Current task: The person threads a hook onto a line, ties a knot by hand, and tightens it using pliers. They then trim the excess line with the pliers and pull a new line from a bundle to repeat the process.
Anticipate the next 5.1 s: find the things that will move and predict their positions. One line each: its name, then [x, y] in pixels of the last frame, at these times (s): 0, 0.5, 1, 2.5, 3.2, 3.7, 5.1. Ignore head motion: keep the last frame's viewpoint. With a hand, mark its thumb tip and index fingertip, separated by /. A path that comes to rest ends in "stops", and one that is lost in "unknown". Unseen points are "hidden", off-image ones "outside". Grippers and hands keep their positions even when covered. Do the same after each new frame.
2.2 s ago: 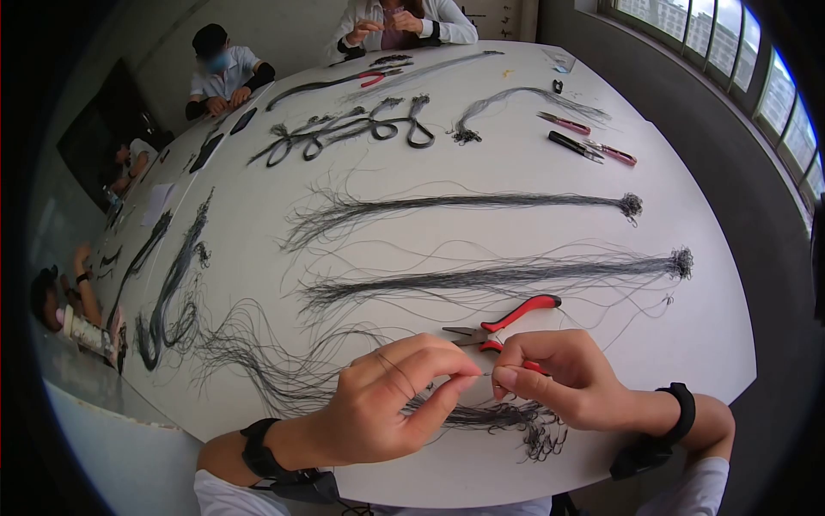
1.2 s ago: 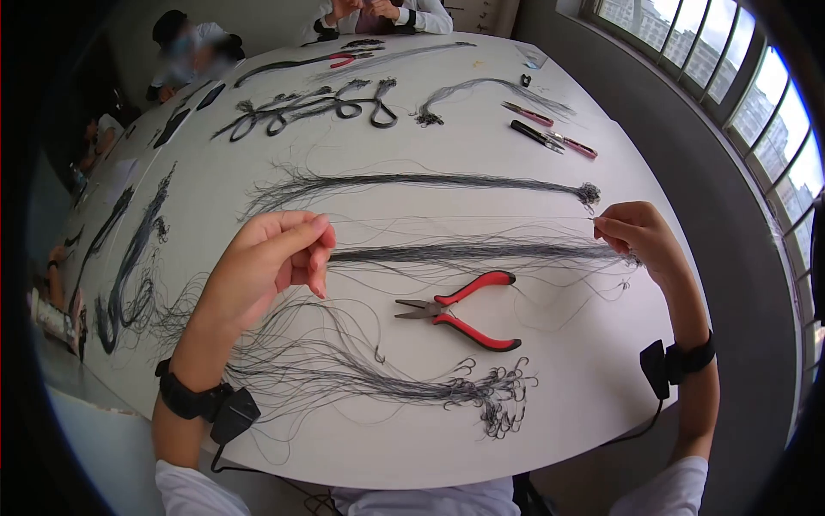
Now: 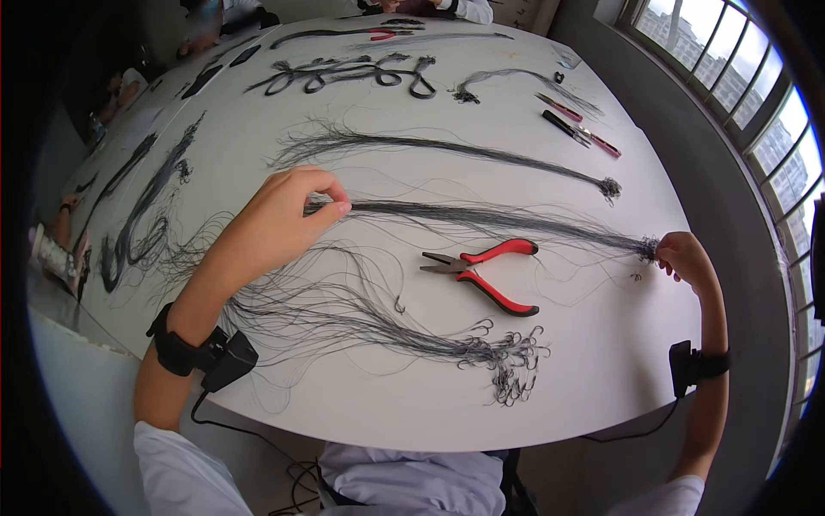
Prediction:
fishing hook with thin dark line: [398, 306] [399, 303] [413, 301] [443, 275] stops
left hand: [341, 207]/[334, 205] [387, 273]/[397, 263] [397, 289]/[397, 284] [423, 291]/[426, 281] [429, 283]/[432, 273] [430, 283]/[430, 272] [426, 267]/[428, 259]
right hand: [660, 253]/[660, 257] [594, 229]/[588, 233] [474, 253]/[471, 249] [452, 284]/[442, 265] [453, 280]/[444, 266] [454, 285]/[448, 270] [461, 273]/[454, 265]

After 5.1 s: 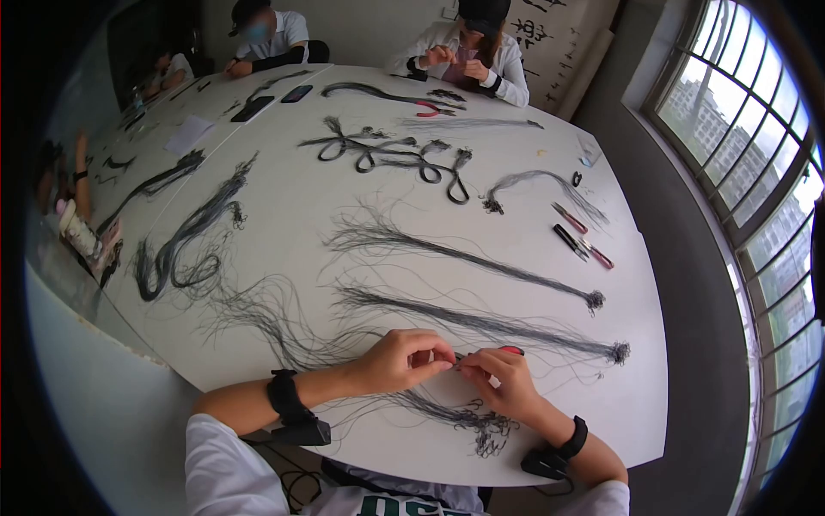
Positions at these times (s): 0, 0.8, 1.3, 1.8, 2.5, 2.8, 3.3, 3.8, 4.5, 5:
fishing hook with thin dark line: [458, 364] [455, 367] [455, 371] [456, 370] [457, 371] [458, 373] [458, 372] [457, 378] [459, 369] [456, 382]
left hand: [447, 366]/[449, 360] [445, 370]/[447, 365] [443, 372]/[449, 368] [448, 372]/[450, 368] [446, 375]/[450, 369] [449, 378]/[451, 371] [448, 377]/[451, 371] [446, 381]/[449, 376] [443, 373]/[447, 366] [444, 385]/[450, 378]
right hand: [468, 370]/[465, 365] [469, 375]/[464, 370] [467, 377]/[465, 372] [464, 377]/[466, 372] [466, 378]/[465, 380] [466, 381]/[465, 383] [473, 382]/[471, 385] [470, 387]/[469, 387] [472, 380]/[470, 381] [466, 385]/[465, 380]

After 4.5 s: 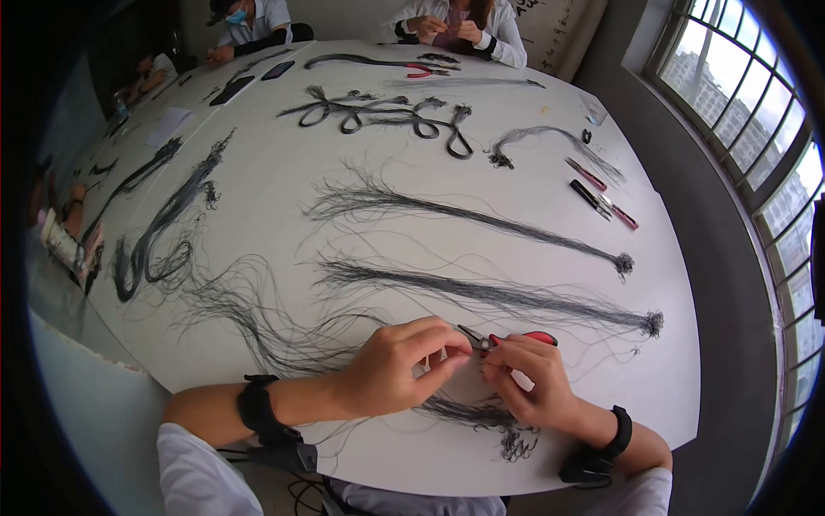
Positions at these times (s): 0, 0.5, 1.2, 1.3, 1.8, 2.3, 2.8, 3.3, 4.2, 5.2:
fishing hook with thin dark line: [478, 356] [475, 374] stops
left hand: [458, 363]/[463, 354] [459, 379]/[467, 370] [457, 381]/[467, 373] [458, 382]/[465, 371] [452, 379]/[463, 373] [452, 385]/[465, 372] [452, 386]/[466, 375] [459, 380]/[468, 371] [458, 379]/[466, 369] [452, 375]/[465, 368]
right hand: [495, 370]/[493, 371] [488, 376]/[487, 370] [490, 378]/[485, 371] [489, 379]/[485, 371] [484, 381]/[484, 373] [477, 381]/[479, 394] [472, 395]/[478, 392] [478, 389]/[484, 385] [481, 386]/[484, 385] [486, 382]/[491, 390]

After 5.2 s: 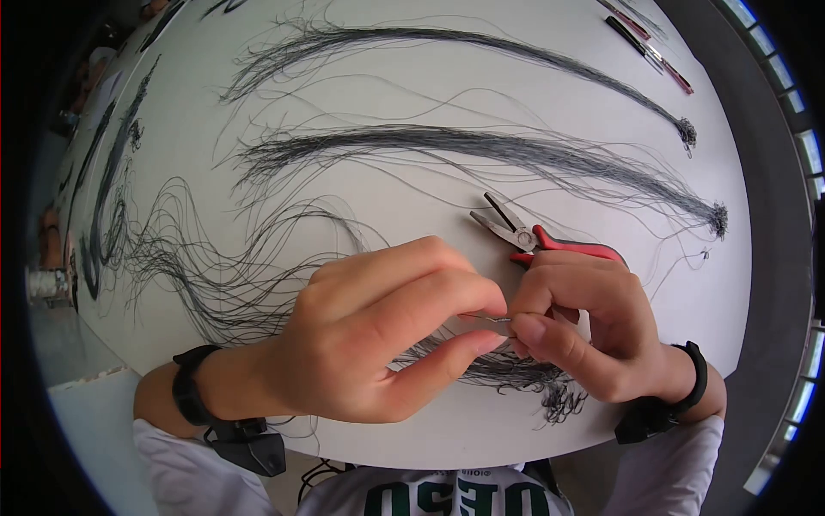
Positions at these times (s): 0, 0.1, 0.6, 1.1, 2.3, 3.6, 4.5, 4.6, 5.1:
fishing hook with thin dark line: [507, 322] [503, 328] [507, 330] [508, 334] [512, 334] [524, 332] [514, 320] [514, 320] [500, 291]
left hand: [461, 317]/[484, 309] [463, 320]/[485, 311] [452, 321]/[480, 319] [449, 323]/[480, 321] [456, 329]/[487, 330] [469, 332]/[496, 327] [458, 325]/[483, 320] [456, 322]/[479, 316] [442, 301]/[467, 294]
right hand: [525, 328]/[533, 342] [520, 332]/[527, 339] [523, 334]/[521, 326] [521, 339]/[522, 330] [529, 339]/[531, 336] [538, 315]/[545, 337] [531, 328]/[537, 324] [533, 330]/[539, 318] [540, 305]/[524, 267]

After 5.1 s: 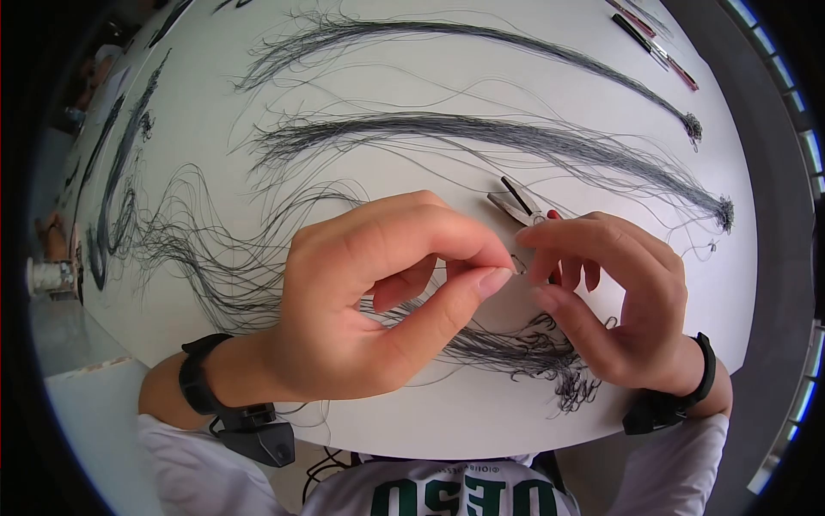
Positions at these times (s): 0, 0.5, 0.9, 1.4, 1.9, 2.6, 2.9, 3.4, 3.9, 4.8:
fishing hook with thin dark line: [518, 267] [537, 271] [547, 278] [507, 348] [480, 363] [532, 353] [529, 324] [491, 355] [505, 344] [513, 325]
left hand: [461, 278]/[486, 270] [466, 274]/[483, 266] [478, 272]/[483, 282] [468, 266]/[377, 309] [464, 254]/[380, 328] [460, 267]/[403, 307] [506, 395]/[375, 336] [425, 195]/[491, 300] [442, 185]/[364, 351] [424, 206]/[375, 357]
right hand: [555, 284]/[541, 246] [566, 286]/[558, 302] [573, 286]/[559, 310] [529, 361]/[531, 365] [498, 379]/[504, 382] [541, 367]/[546, 385] [549, 343]/[550, 350] [519, 362]/[521, 365] [534, 357]/[535, 362] [546, 336]/[544, 343]

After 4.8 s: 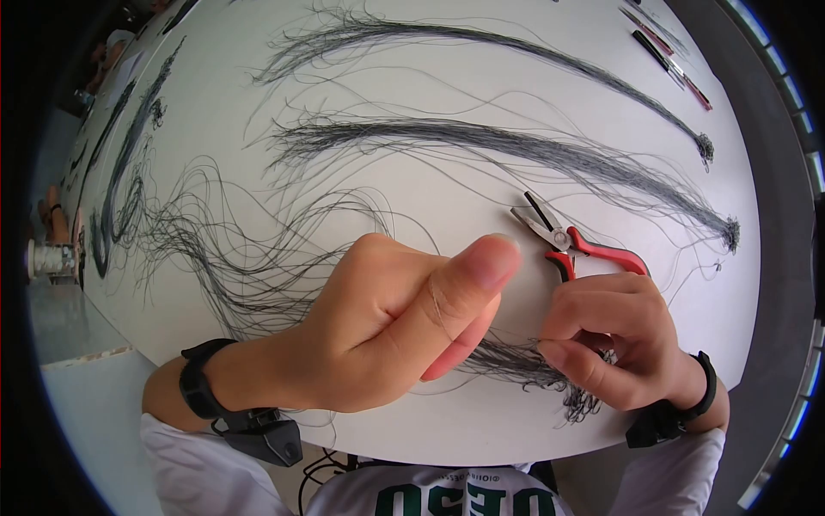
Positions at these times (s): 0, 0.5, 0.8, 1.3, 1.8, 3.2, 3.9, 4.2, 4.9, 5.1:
fishing hook with thin dark line: [538, 341] [527, 356] [535, 344] [537, 322] [558, 313] [542, 324] [541, 318] [541, 310] [544, 320] [544, 320]
left hand: [471, 224]/[402, 368] [447, 203]/[395, 368] [442, 200]/[392, 372] [460, 234]/[389, 392] [475, 246]/[401, 392] [498, 328]/[518, 316] [494, 320]/[517, 312] [491, 315]/[513, 306] [500, 324]/[521, 319] [502, 328]/[522, 323]
right hand: [563, 350]/[561, 357] [554, 358]/[541, 361] [561, 354]/[555, 366] [555, 332]/[557, 343] [573, 323]/[572, 335] [562, 333]/[564, 329] [557, 319]/[562, 310] [556, 326]/[559, 303] [559, 316]/[560, 324] [557, 320]/[559, 323]

